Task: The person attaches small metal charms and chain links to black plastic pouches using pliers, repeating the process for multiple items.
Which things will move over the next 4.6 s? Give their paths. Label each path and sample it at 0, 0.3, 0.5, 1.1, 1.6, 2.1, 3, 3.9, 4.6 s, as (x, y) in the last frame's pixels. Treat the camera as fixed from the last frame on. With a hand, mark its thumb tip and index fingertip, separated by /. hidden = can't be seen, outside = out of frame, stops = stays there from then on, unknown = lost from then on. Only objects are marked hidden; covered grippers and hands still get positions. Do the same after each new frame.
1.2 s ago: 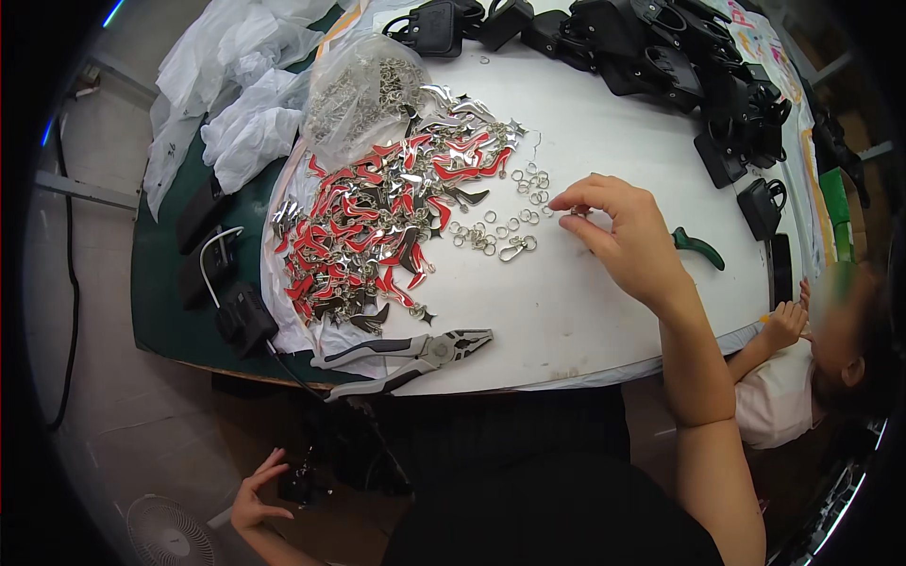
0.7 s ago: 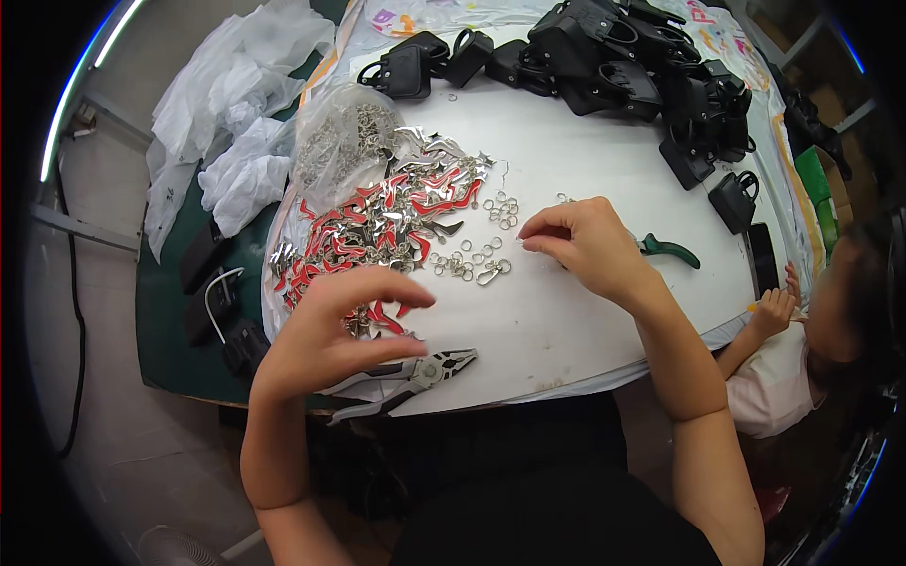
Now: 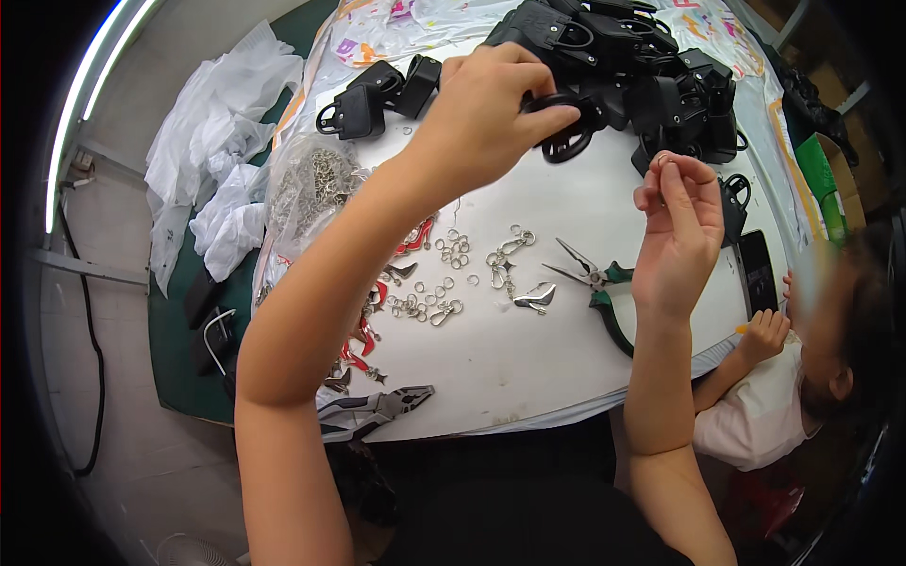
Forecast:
black mini handbag pouch: (569, 122) (455, 382) (445, 380) (445, 380) (445, 380) (449, 384) (396, 396) (444, 374) (448, 395)
small metal jump ring: (665, 158) (604, 184) (555, 199) (449, 249) (431, 298) (450, 278) (437, 401) hidden (474, 396)
silver clasp with short chain: (444, 311) (440, 307) (438, 305) (431, 298) (419, 296) hidden hidden hidden hidden
left hand: (562, 113)/(540, 106) (463, 366)/(451, 353) (448, 331)/(437, 313) (440, 295)/(438, 288) (404, 292)/(401, 289) (432, 414)/(434, 345) (385, 404)/(378, 337) (400, 426)/(373, 401) (366, 435)/(334, 431)
right hand: (670, 168)/(668, 157) (615, 190)/(613, 178) (568, 200)/(563, 193) (459, 252)/(458, 245) (441, 300)/(435, 292) (458, 286)/(459, 275) (443, 408)/(441, 400) (472, 387)/(477, 380) (479, 396)/(480, 392)

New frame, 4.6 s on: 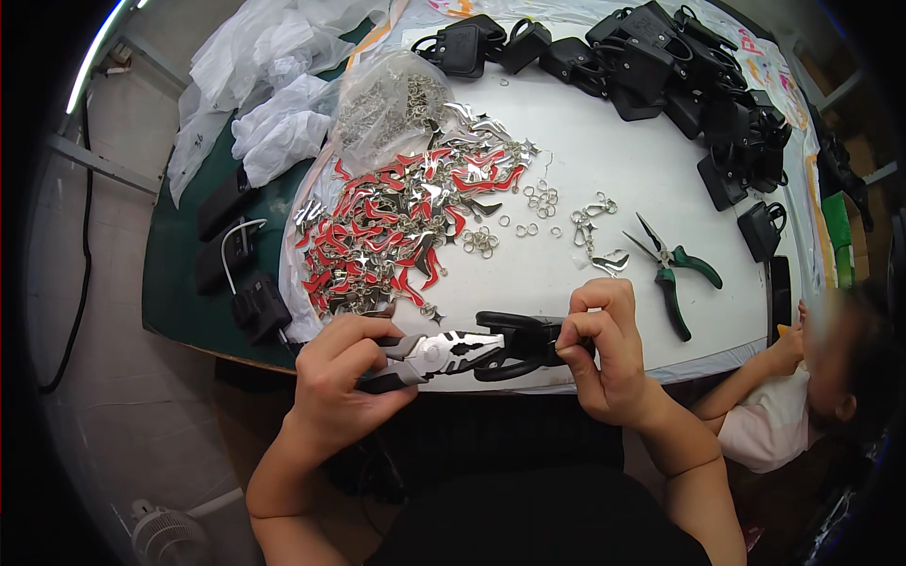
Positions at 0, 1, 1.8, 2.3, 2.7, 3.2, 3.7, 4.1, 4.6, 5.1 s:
black mini handbag pouch: (521, 342) (519, 352) (518, 351) (496, 354) (494, 350) (491, 358) (498, 361) (583, 325) (577, 327) (551, 333)
gray-handled combination pliers: (425, 357) (455, 359) (432, 351) (412, 350) (400, 361) (402, 357) (403, 364) (412, 360) (401, 352) (401, 352)
green-handled needle-nose pliers: (670, 263) (670, 263) (670, 263) (626, 366) (602, 376) (610, 374) (615, 376) (656, 344) (656, 335) (683, 230)
small metal jump ring: (555, 344) (551, 361) (525, 352) (508, 356) (501, 371) (509, 362) (512, 369) (576, 327) (584, 327) hidden
silver clasp with short chain: hidden hidden (557, 344) (538, 351) (544, 358) (544, 350) (551, 353) (612, 319) (606, 322) (583, 313)
left hand: (405, 382)/(373, 372) (410, 395)/(403, 369) (404, 377)/(392, 345) (395, 372)/(395, 322) (380, 377)/(385, 329) (370, 372)/(377, 312) (374, 378)/(381, 319) (420, 382)/(397, 345) (539, 374)/(548, 298) (527, 359)/(555, 301)
right hand: (553, 347)/(563, 340) (546, 362)/(559, 350) (669, 294)/(709, 244) (620, 397)/(648, 321) (605, 416)/(626, 337) (602, 421)/(625, 343) (611, 415)/(638, 339) (646, 381)/(676, 315) (648, 376)/(670, 312) (623, 261)/(631, 221)

